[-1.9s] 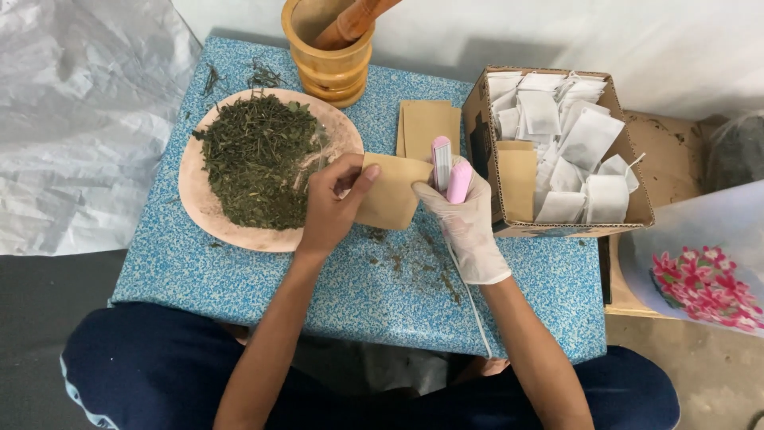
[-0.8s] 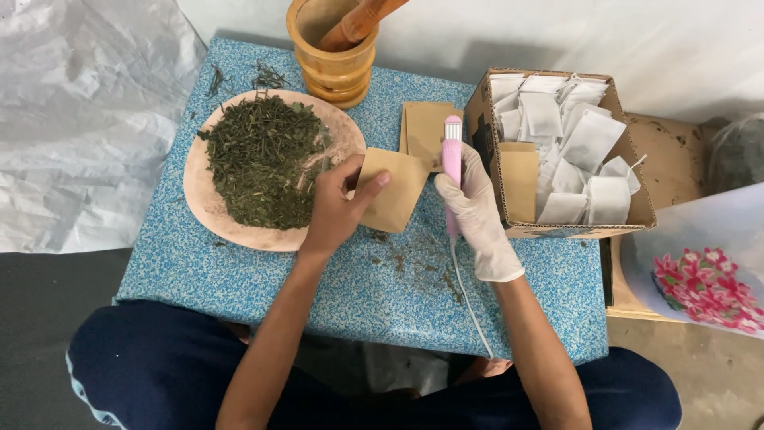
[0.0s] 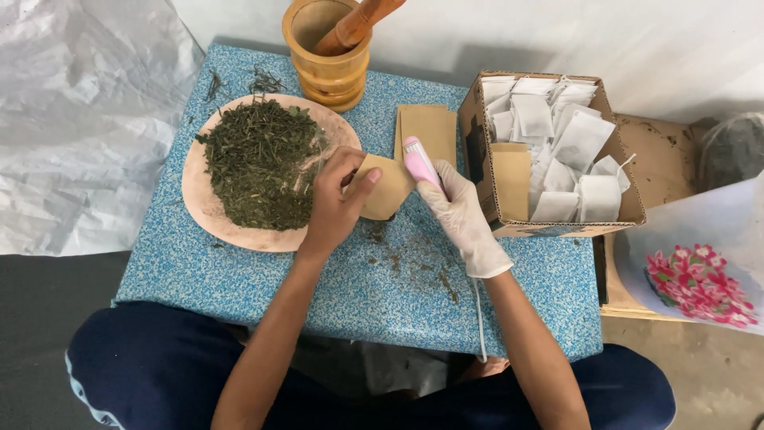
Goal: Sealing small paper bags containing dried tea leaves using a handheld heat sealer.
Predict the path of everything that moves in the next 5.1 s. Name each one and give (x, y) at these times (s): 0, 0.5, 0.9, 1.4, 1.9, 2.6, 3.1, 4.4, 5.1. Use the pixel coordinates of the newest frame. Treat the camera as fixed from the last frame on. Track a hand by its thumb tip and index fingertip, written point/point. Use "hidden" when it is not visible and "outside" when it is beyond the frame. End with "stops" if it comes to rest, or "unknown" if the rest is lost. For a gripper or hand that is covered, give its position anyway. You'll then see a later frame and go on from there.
brown paper pouch: (386, 188) (383, 202) (379, 197) (382, 196) (382, 194) (379, 192) (377, 187) (352, 162) (385, 174)
pink handheld heat sealer: (424, 170) (416, 191) (416, 187) (417, 183) (414, 184) (412, 185) (412, 186) (417, 176) (422, 203)
left hand: (377, 163)/(376, 177) (389, 176)/(386, 179) (393, 178)/(390, 184) (391, 175)/(389, 174) (392, 179)/(384, 177) (389, 173)/(373, 179) (382, 168)/(365, 173) (340, 142)/(323, 156) (371, 155)/(362, 153)
right hand: (415, 181)/(412, 173) (404, 195)/(408, 192) (398, 192)/(408, 196) (395, 185)/(406, 194) (397, 187)/(406, 200) (396, 193)/(408, 207) (393, 187)/(409, 206) (409, 181)/(412, 192) (405, 205)/(415, 176)

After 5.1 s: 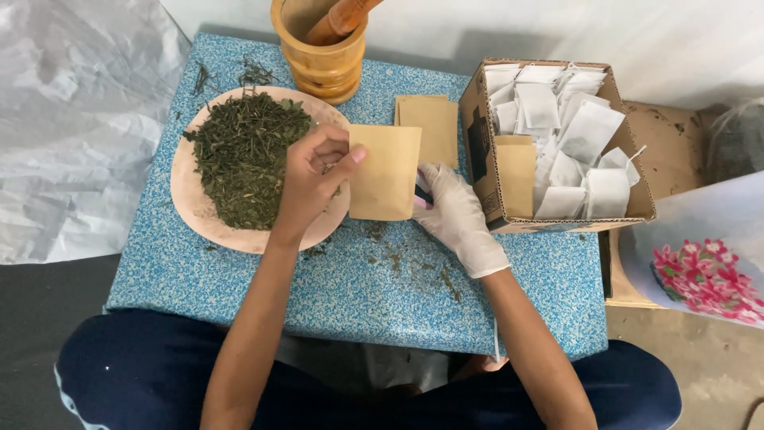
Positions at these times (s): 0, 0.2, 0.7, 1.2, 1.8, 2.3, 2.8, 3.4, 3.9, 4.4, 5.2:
brown paper pouch: (383, 172) (394, 180) (397, 188) (394, 192) (393, 189) (400, 179) (420, 176) (561, 152) (544, 159) (530, 174) (538, 175)
left hand: (368, 152)/(358, 150) (377, 162)/(368, 159) (387, 170)/(385, 166) (383, 163)/(377, 180) (376, 158)/(376, 165) (397, 184)/(399, 168) (413, 182)/(419, 153) (536, 147)/(559, 129) (535, 146)/(535, 144) (523, 162)/(524, 142) (534, 156)/(526, 144)
right hand: (404, 201)/(414, 171) (411, 204)/(410, 174) (431, 174)/(433, 165) (425, 174)/(428, 175) (408, 189)/(411, 157) (412, 188)/(421, 141) (427, 185)/(436, 130) (579, 143)/(575, 106) (546, 159)/(549, 122) (528, 165)/(524, 144) (604, 126)/(619, 81)

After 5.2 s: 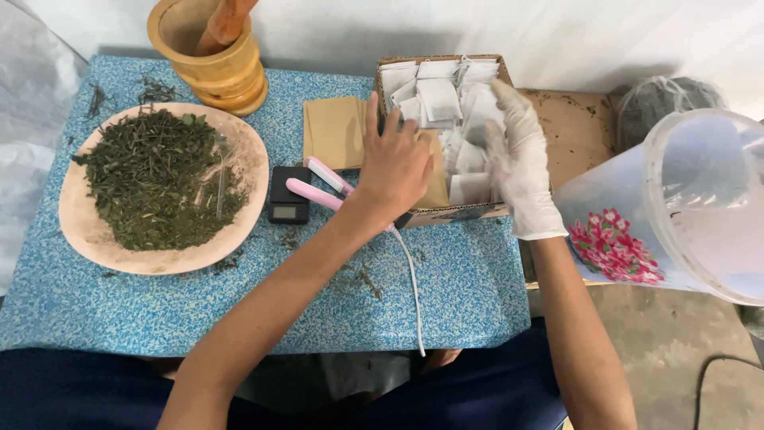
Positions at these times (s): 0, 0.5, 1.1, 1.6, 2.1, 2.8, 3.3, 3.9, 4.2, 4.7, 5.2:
brown paper pouch: (436, 173) (419, 178) stops
white tea bag with string: (483, 111) (491, 104) (494, 102) (453, 121) (287, 171) (293, 198) (287, 206) (283, 195) (289, 198) (288, 200) (295, 199)
left hand: (430, 154)/(424, 144) (476, 138)/(483, 120) (463, 136)/(479, 115) (445, 128)/(456, 105) (295, 192)/(272, 141) (287, 187)/(288, 176) (278, 185)/(286, 181) (257, 183)/(261, 161) (278, 186)/(282, 179) (272, 187)/(280, 183) (279, 190)/(285, 189)
right hand: (487, 121)/(492, 76) (495, 124)/(512, 95) (485, 129)/(508, 92) (468, 137)/(481, 95) (298, 208)/(293, 176) (314, 189)/(304, 198) (300, 189)/(297, 200) (301, 191)/(296, 209) (301, 191)/(292, 200) (302, 192)/(297, 197) (315, 191)/(314, 177)

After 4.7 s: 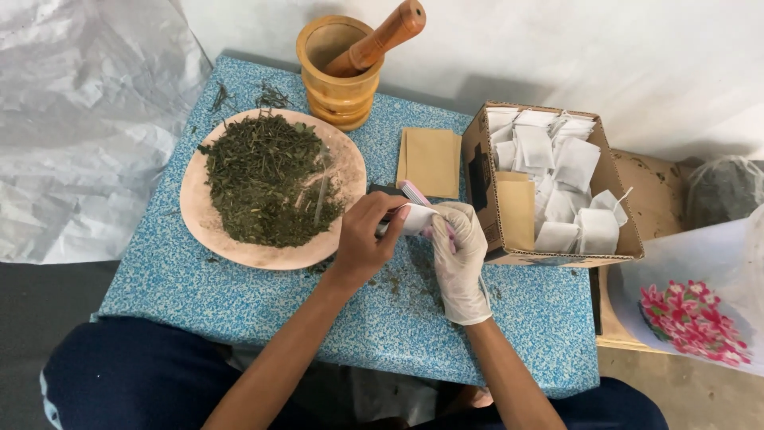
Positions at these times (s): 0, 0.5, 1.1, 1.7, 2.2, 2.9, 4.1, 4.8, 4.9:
pink handheld heat sealer: (425, 207) (425, 207) (425, 207) (425, 207) (423, 221) (441, 207) (427, 210) (419, 207) (419, 209)
white tea bag with string: (417, 219) (418, 218) (419, 215) (407, 204) (401, 200) (397, 200) (406, 211) (397, 209) (398, 211)
left hand: (408, 206)/(412, 203) (413, 209)/(414, 208) (409, 204)/(407, 210) (395, 193)/(395, 208) (388, 190)/(392, 198) (380, 184)/(383, 183) (400, 198)/(399, 202) stops
right hand: (430, 213)/(424, 217) (435, 213)/(434, 200) (413, 219)/(413, 226) (422, 220)/(446, 187) (403, 234)/(431, 196) (415, 221)/(437, 188) (402, 223)/(414, 197) (395, 225)/(412, 197) (395, 225)/(412, 196)

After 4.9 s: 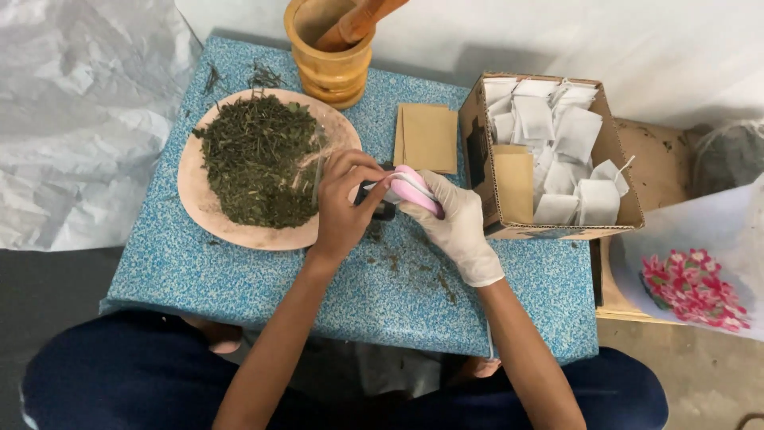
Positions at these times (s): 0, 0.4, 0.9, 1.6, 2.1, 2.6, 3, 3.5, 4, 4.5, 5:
pink handheld heat sealer: (415, 191) (421, 190) (427, 184) (425, 178) (424, 182) (424, 183) stops
left hand: (393, 177)/(391, 179) (397, 179)/(397, 182) (404, 171)/(405, 172) (401, 172)/(399, 173) (400, 172)/(398, 173) (394, 171)/(398, 170) (396, 171)/(398, 169) (394, 173)/(398, 171) (395, 175)/(398, 173) stops
right hand: (391, 208)/(407, 178) (398, 204)/(412, 177) (397, 201)/(418, 172) (401, 196)/(416, 172) (402, 201)/(416, 176) (402, 199)/(415, 175) (399, 203)/(415, 176) stops

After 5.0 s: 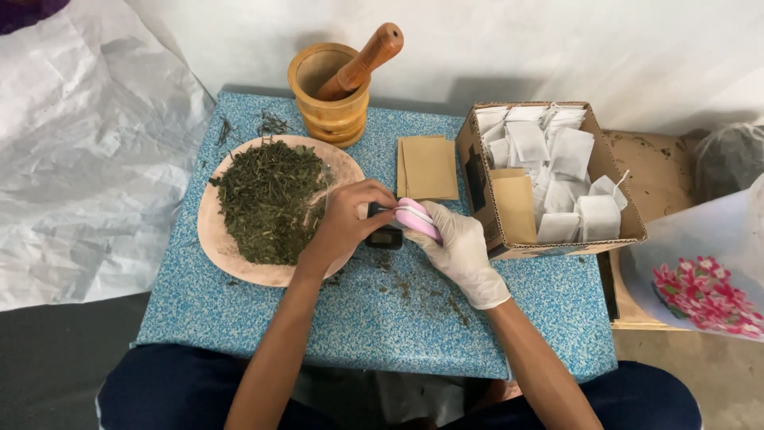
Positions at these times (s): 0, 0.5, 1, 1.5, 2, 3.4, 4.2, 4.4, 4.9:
right hand: (398, 235)/(411, 210) (400, 232)/(416, 206) (400, 234)/(415, 207) (394, 236)/(412, 210) (383, 239)/(402, 209) (399, 242)/(415, 210) (397, 240)/(415, 206) (399, 236)/(413, 206) (396, 228)/(406, 211)

